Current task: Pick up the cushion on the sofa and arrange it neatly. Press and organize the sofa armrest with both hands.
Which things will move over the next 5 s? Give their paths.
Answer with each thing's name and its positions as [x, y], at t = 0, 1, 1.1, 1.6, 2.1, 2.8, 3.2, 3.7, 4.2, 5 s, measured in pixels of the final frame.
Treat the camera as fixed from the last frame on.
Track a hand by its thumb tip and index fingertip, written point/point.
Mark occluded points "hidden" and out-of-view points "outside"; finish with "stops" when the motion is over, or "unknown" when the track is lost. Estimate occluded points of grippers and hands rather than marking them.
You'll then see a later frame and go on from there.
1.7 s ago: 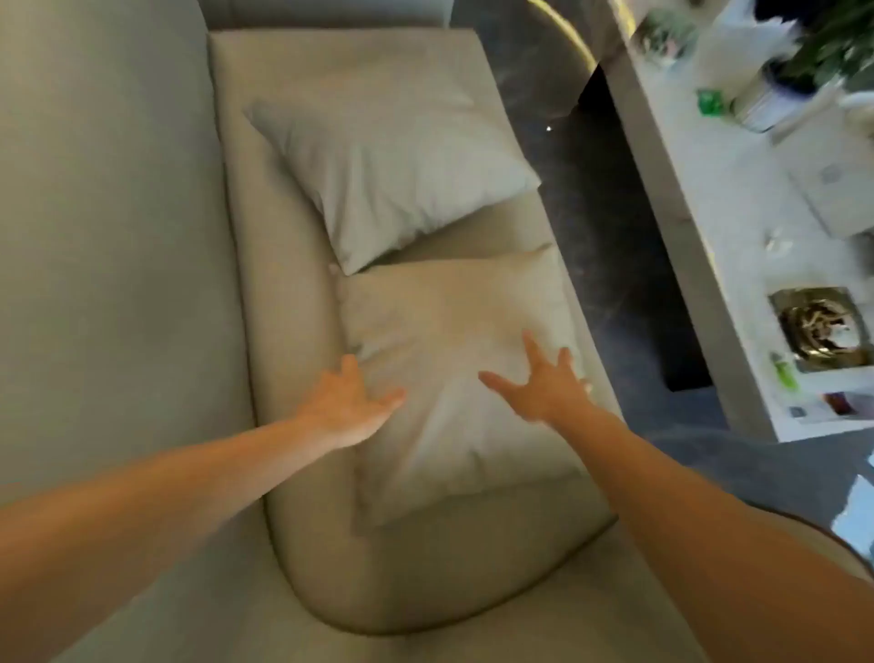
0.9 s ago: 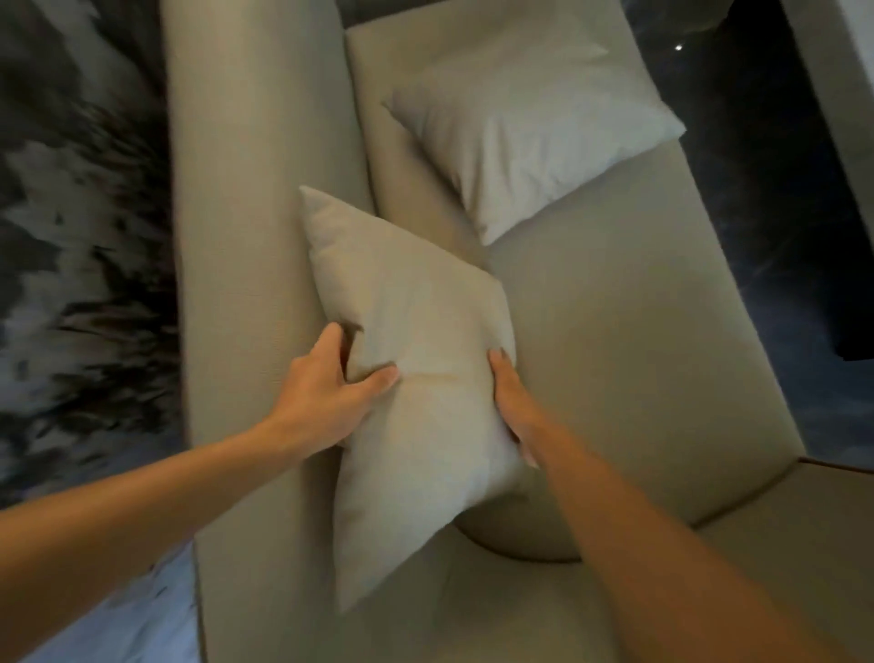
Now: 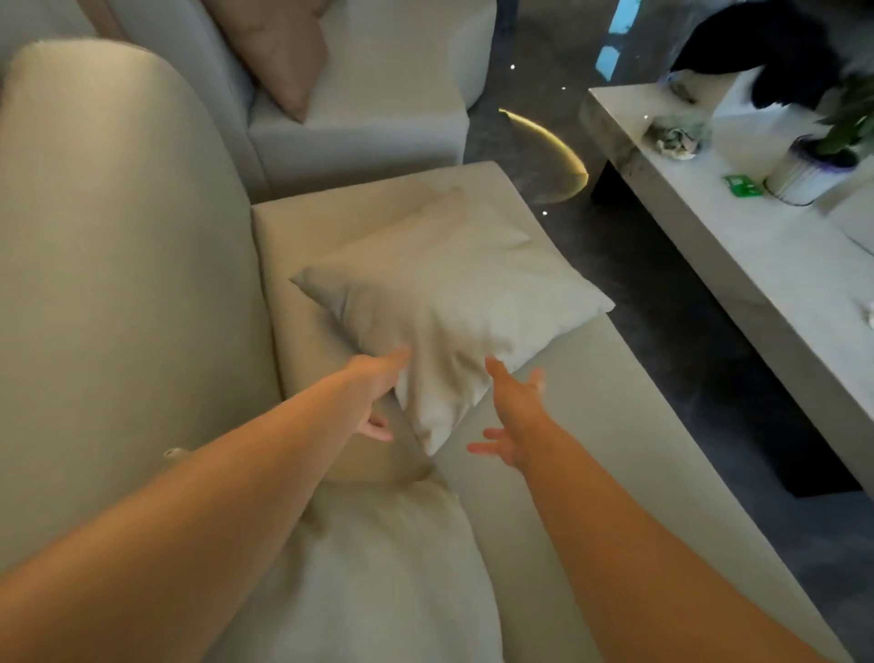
light grey square cushion: [451, 301] [214, 220] [204, 218] [190, 353] stops
cream curved sofa with tan back: [519, 519] [519, 519] [519, 519] [519, 519] [519, 519] outside outside outside outside outside
left hand: [410, 347]/[382, 375] [181, 252]/[195, 251] [198, 278]/[195, 256] outside unknown
right hand: [485, 358]/[535, 370] [235, 363]/[214, 349] [245, 360]/[238, 354] outside unknown

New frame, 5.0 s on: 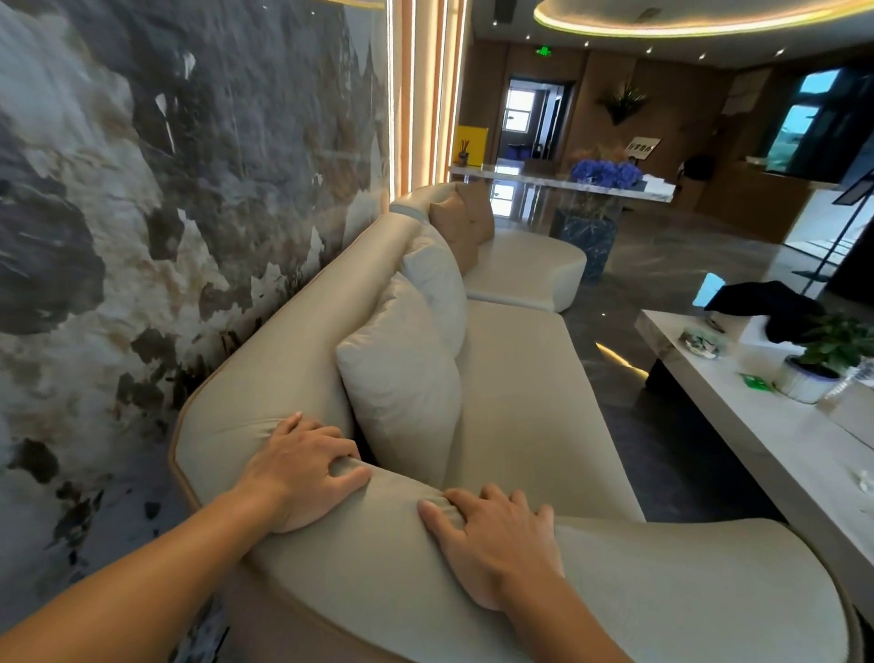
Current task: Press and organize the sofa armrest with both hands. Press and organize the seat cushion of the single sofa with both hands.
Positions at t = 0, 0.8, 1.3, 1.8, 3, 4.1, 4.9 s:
cream curved sofa with tan back: [478, 444] [464, 418] [597, 526] stops
left hand: [368, 462]/[359, 469] [318, 413]/[320, 408] outside/[426, 645] unknown
right hand: [428, 499]/[442, 492] [406, 451]/[423, 452] outside unknown

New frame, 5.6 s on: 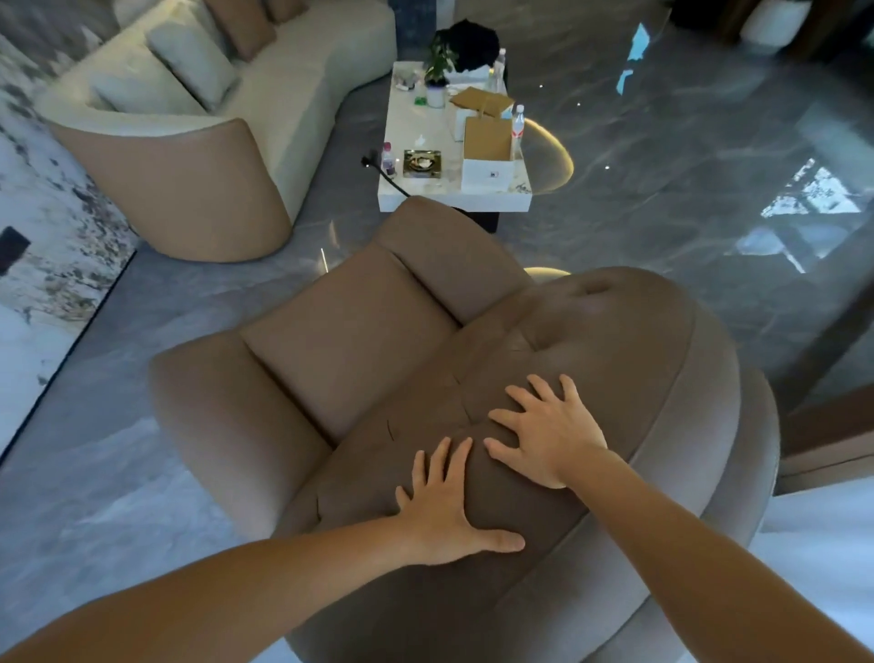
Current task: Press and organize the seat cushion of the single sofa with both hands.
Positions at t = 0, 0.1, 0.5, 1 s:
brown tufted armchair: [457, 396] [463, 388] [494, 360] [517, 336]
left hand: [522, 543]/[469, 438] [540, 528]/[480, 430] [612, 466]/[525, 398] [664, 378]/[569, 343]
right hand: [485, 436]/[489, 406] [497, 426]/[499, 396] [549, 382]/[548, 344] [599, 331]/[592, 304]

